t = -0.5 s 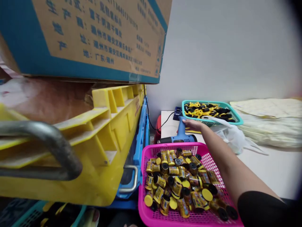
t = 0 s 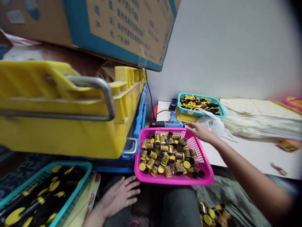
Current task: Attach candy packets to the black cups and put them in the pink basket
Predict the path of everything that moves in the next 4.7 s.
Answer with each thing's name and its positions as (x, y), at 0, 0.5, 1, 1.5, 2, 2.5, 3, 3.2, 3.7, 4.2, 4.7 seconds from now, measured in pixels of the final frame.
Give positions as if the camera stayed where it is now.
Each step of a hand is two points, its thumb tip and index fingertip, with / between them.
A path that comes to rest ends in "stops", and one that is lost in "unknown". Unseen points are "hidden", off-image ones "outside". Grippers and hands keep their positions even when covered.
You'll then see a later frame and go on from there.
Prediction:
pink plastic basket: (171, 155) (175, 172) outside outside stops
pile of yellow-wrapped black cups: (168, 155) (170, 164) outside outside outside outside outside outside outside outside outside
left hand: (125, 175)/(135, 177) (140, 186)/(139, 176) outside (118, 226)/(113, 199) outside outside/(118, 223) outside (118, 220)/(115, 214) outside (128, 225)/(127, 213) outside

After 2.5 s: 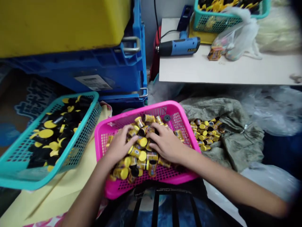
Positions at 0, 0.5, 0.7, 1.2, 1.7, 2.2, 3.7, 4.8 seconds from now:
pile of yellow-wrapped black cups: (143, 148) (141, 148) (144, 148) (144, 150) (146, 153) (144, 157) (146, 138) (145, 140)
left hand: (136, 134)/(134, 126) (133, 138)/(136, 136) (134, 123)/(131, 124) (134, 145)/(136, 139) (142, 126)/(140, 123) (143, 143)/(143, 132) (134, 153)/(134, 140) (140, 163)/(143, 153)
right hand: (149, 142)/(147, 134) (156, 139)/(154, 131) (151, 122)/(157, 117) (160, 156)/(151, 149) (147, 121)/(151, 120) (155, 158)/(145, 147) (161, 166)/(167, 153) (161, 167)/(156, 160)

